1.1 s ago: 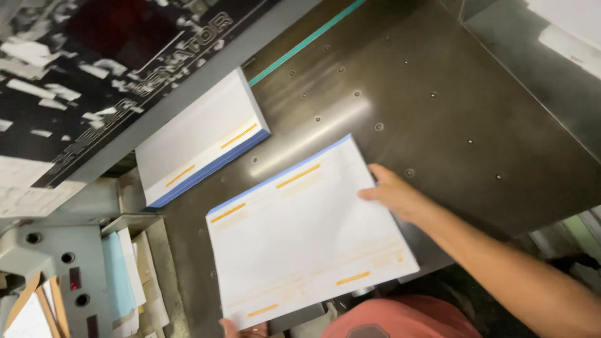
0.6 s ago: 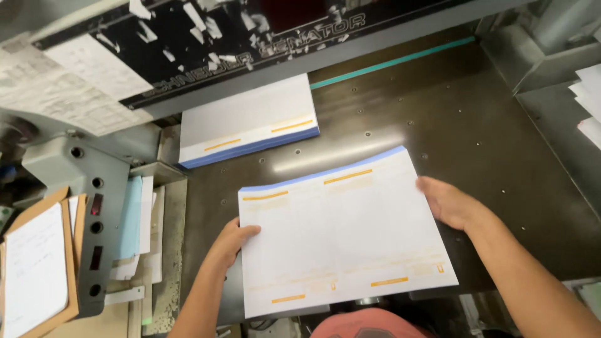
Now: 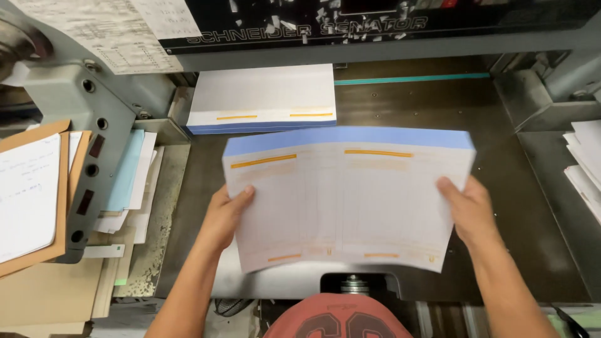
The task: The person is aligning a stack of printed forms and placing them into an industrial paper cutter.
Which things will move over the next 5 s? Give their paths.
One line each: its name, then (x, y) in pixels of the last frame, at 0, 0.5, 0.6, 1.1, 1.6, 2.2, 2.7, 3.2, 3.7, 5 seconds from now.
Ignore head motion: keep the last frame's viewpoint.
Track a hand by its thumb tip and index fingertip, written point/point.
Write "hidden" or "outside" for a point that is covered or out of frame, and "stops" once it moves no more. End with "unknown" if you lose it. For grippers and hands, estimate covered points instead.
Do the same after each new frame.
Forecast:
stack of white printed forms with orange bars and blue edges: (345, 199) (348, 198) (350, 196) (340, 209) (331, 216) (350, 210) (411, 221) (392, 198) (409, 253) (345, 312)
left hand: (252, 191)/(256, 184) (237, 210)/(236, 196) (233, 213)/(231, 199) (230, 221)/(213, 203) (231, 245)/(225, 235) (259, 203)/(257, 190) (363, 167)/(361, 156) (319, 245)/(307, 210) (328, 297)/(334, 260) outside/(260, 325)
right hand: (437, 183)/(431, 176) (496, 213)/(492, 198) (502, 212)/(497, 194) (485, 210)/(488, 195) (447, 219)/(449, 207) (463, 222)/(467, 201) unknown

